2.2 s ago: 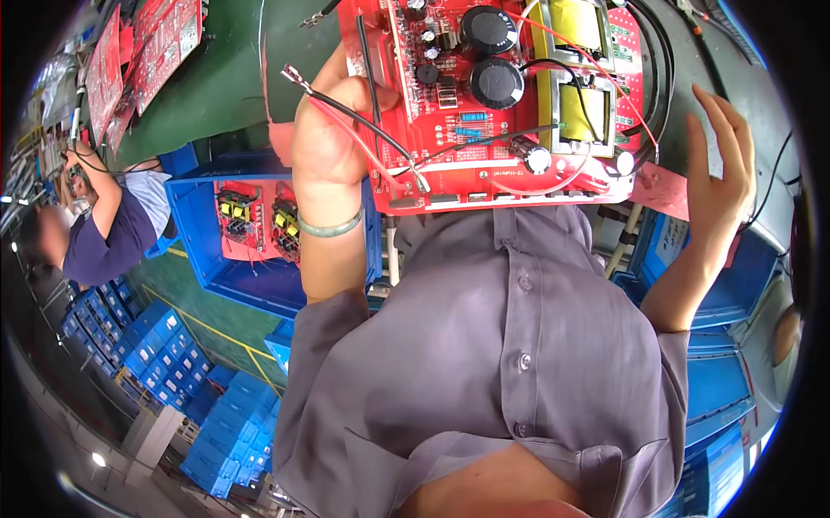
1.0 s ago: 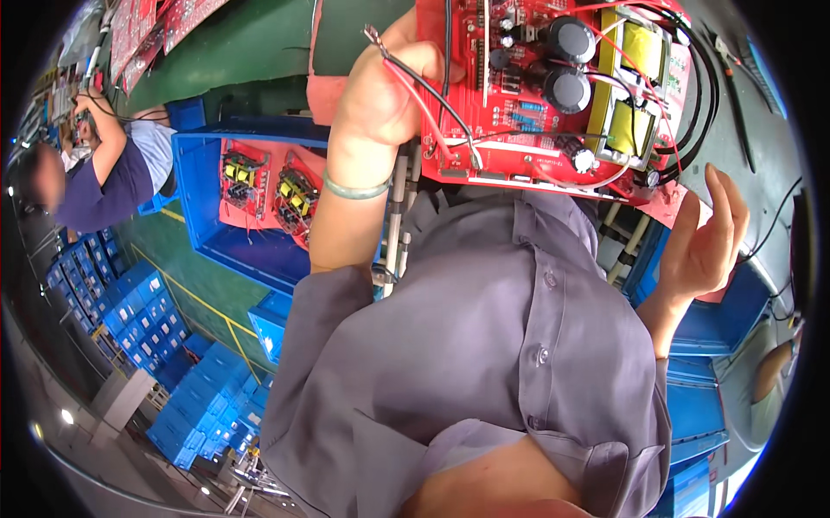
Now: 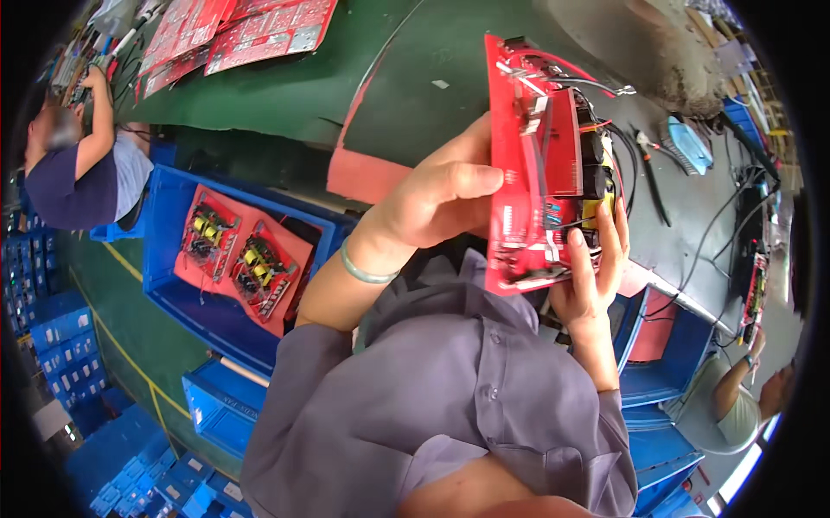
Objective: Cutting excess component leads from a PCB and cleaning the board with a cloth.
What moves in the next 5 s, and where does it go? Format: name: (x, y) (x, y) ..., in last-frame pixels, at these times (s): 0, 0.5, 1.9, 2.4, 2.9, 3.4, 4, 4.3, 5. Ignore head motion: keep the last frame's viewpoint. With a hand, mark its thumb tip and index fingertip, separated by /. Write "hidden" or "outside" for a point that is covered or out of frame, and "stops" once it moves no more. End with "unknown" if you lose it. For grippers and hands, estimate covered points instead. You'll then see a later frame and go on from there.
red circuit board: (538, 168) (576, 176) (513, 151) (483, 161) (474, 165) (482, 159) (482, 154) (483, 150) (476, 153)
black-handled diagonal cutters: (650, 162) (650, 162) (650, 162) (643, 220) (631, 218) (641, 192) stops
left hand: (499, 174)/(543, 108) (472, 171)/(489, 117) (442, 211)/(458, 201) (411, 213)/(398, 160) (409, 219)/(392, 161) (409, 189)/(397, 138) (404, 191)/(394, 139) (403, 188)/(396, 136) (398, 172)/(393, 122)
right hand: (563, 252)/(565, 224) (657, 225)/(639, 202) (653, 174)/(672, 157) (626, 239)/(651, 204) (646, 236)/(648, 194) (650, 201)/(650, 174) (652, 216)/(642, 184) (644, 211)/(647, 179) (647, 199)/(644, 173)

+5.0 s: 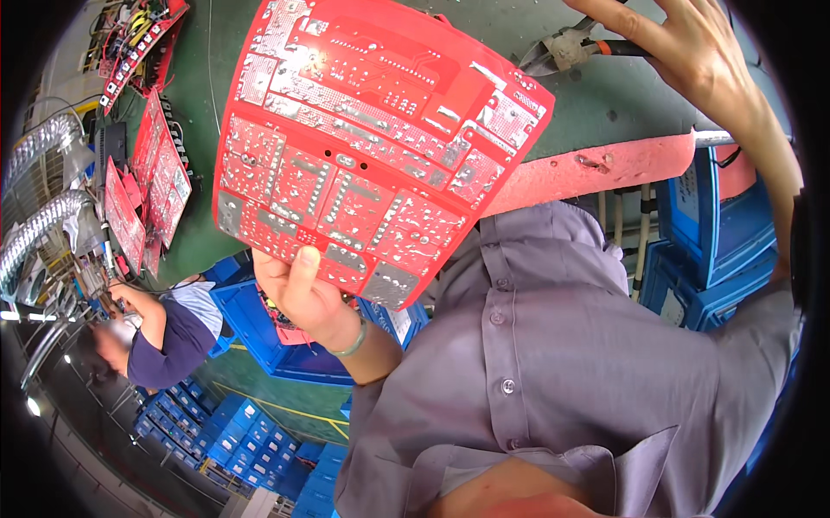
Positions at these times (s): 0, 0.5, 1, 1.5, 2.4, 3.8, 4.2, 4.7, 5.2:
red circuit board: (371, 145) (358, 135) (356, 134) (357, 129) (358, 130) (364, 127) (360, 131) (359, 126) (348, 129)
black-handled diagonal cutters: (602, 38) (587, 57) (584, 62) (612, 77) (607, 102) (614, 99) (596, 119) (604, 102) (520, 46)
left hand: (305, 248)/(275, 201) (259, 203)/(247, 147) (254, 195)/(233, 143) (255, 197)/(230, 140) (256, 197)/(231, 142) (259, 195)/(232, 137) (258, 197)/(234, 138) (265, 198)/(234, 147) (297, 238)/(234, 190)
right hand: (619, 37)/(579, 4) (611, 46)/(566, 24) (612, 41)/(570, 23) (627, 73)/(589, 33) (634, 99)/(589, 70) (640, 114)/(593, 61) (642, 115)/(583, 70) (640, 88)/(580, 35) (572, 82)/outside

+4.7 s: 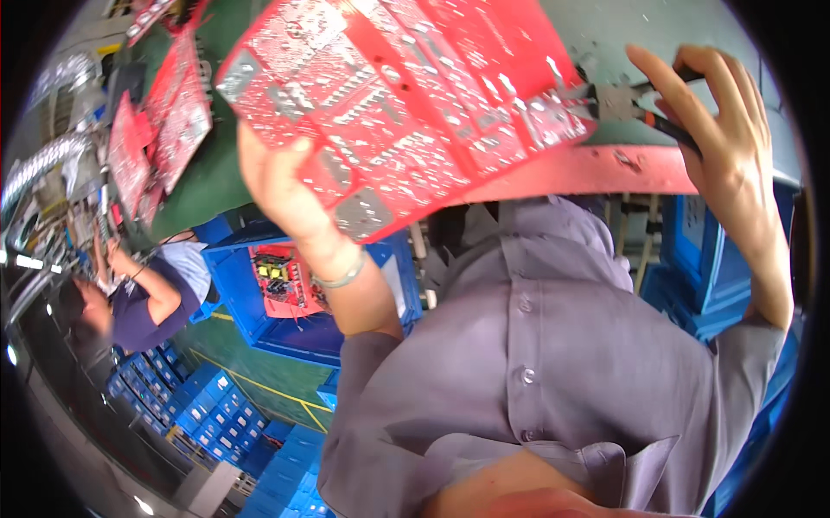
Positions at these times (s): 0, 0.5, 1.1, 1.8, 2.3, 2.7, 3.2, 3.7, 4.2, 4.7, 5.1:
red circuit board: (409, 84) (402, 83) (402, 99) (400, 101) (397, 98) (407, 120) stops
black-handled diagonal cutters: (648, 106) (584, 40) (555, 32) (552, 32) (553, 8) (527, 70) (508, 90) (503, 89) (503, 86) (577, 49) (553, 112)
left hand: (295, 139)/(271, 83) (324, 186)/(262, 127) (330, 206)/(267, 143) (332, 201)/(270, 139) (336, 196)/(274, 146) (383, 235)/(291, 194) (397, 245)/(297, 210) (396, 243)/(293, 205) (393, 236)/(300, 195) (388, 232)/(305, 188) (385, 235)/(298, 194)
right hand: (678, 102)/(640, 43) (621, 84)/outside (601, 61)/outside (596, 61)/outside (589, 40)/outside (573, 123)/(529, 3) (539, 137)/(515, 33) (537, 137)/(503, 32) (561, 138)/(494, 33) (620, 105)/outside (598, 162)/(551, 62)

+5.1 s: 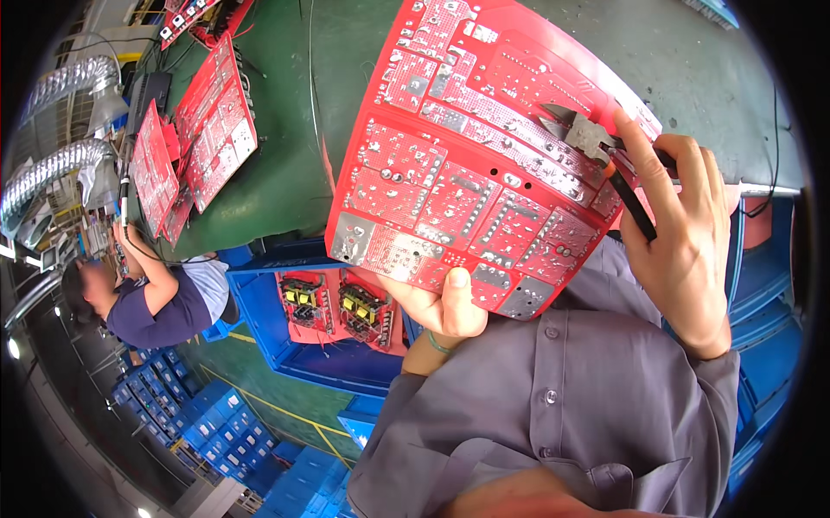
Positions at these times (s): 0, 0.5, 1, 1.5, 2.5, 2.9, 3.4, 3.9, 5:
black-handled diagonal cutters: (617, 158) (619, 157) (638, 183) (605, 206) (628, 159) (635, 156) (641, 141) (639, 178) (543, 60)
left hand: (458, 271)/(361, 224) (459, 266)/(360, 221) (449, 268)/(365, 214) (453, 272)/(363, 216) (450, 272)/(362, 214) (452, 270)/(365, 219) (450, 269)/(364, 217) (456, 268)/(366, 222) (463, 267)/(389, 223)
right hand: (649, 203)/(623, 115) (640, 198)/(620, 117) (666, 221)/(643, 142) (646, 243)/(615, 161) (676, 200)/(637, 120) (685, 192)/(640, 116) (688, 170)/(640, 95) (682, 185)/(637, 120) (608, 78)/(525, 11)

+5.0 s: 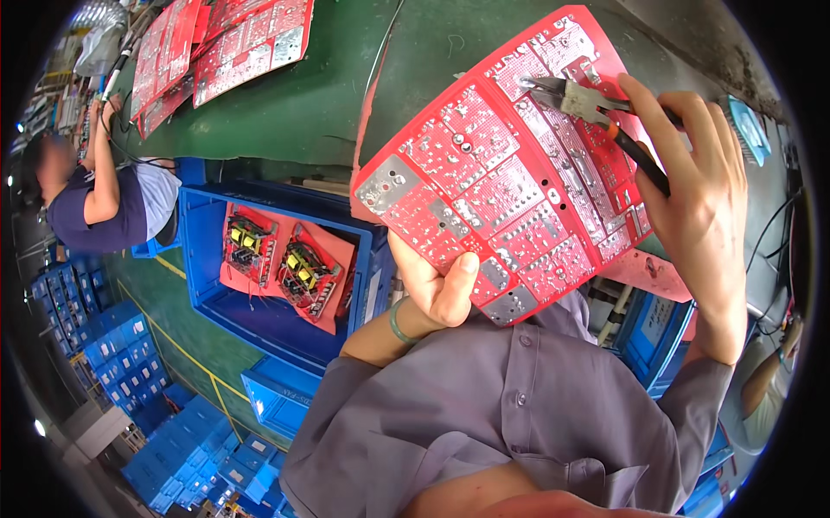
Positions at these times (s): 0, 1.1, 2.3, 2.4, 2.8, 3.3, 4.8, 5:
black-handled diagonal cutters: (619, 119) (634, 84) (592, 184) (587, 204) (564, 123) (557, 124) (611, 87) (645, 133)
left hand: (469, 258)/(413, 190) (470, 249)/(418, 174) (473, 244)/(418, 170) (475, 243)/(424, 172) (478, 242)/(431, 173) (478, 240)/(429, 174) (482, 241)/(432, 173) (507, 220)/(450, 145)
right hand: (655, 157)/(634, 81) (671, 130)/(641, 58) (629, 190)/(597, 136) (624, 203)/(589, 149) (622, 151)/(562, 82) (646, 145)/(562, 73) (660, 141)/(615, 75) (669, 171)/(649, 98)

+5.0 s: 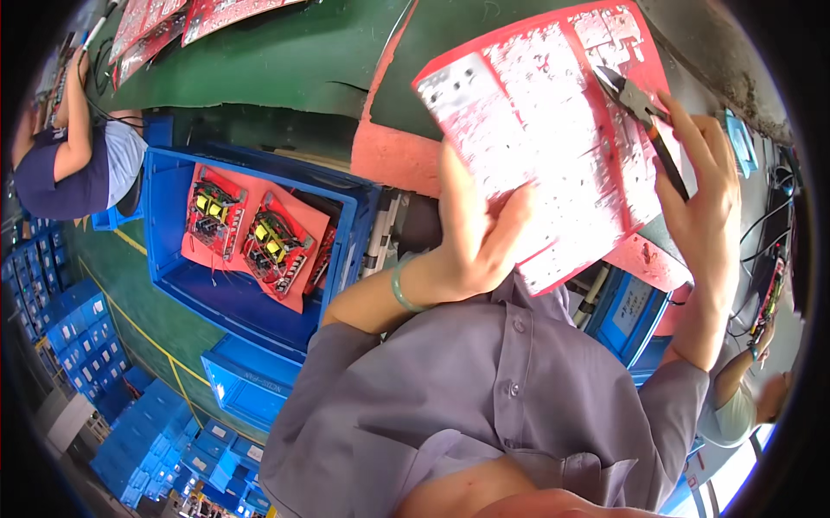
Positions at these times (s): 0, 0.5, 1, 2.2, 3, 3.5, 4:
red circuit board: (555, 136) (597, 118) (593, 120) (597, 149) (597, 145) (595, 143) (590, 142)
black-handled diagonal cutters: (659, 123) (639, 187) (627, 169) (634, 226) (649, 179) (648, 191) (637, 193)
left hand: (528, 187)/(479, 101) (543, 173)/(515, 80) (542, 176)/(517, 82) (535, 172)/(499, 71) (531, 176)/(522, 80) stops
right hand: (675, 160)/(668, 92) (642, 231)/(651, 157) (626, 217)/(638, 150) (658, 249)/(644, 205) (668, 204)/(650, 161) (672, 201)/(656, 154) (673, 201)/(657, 153)

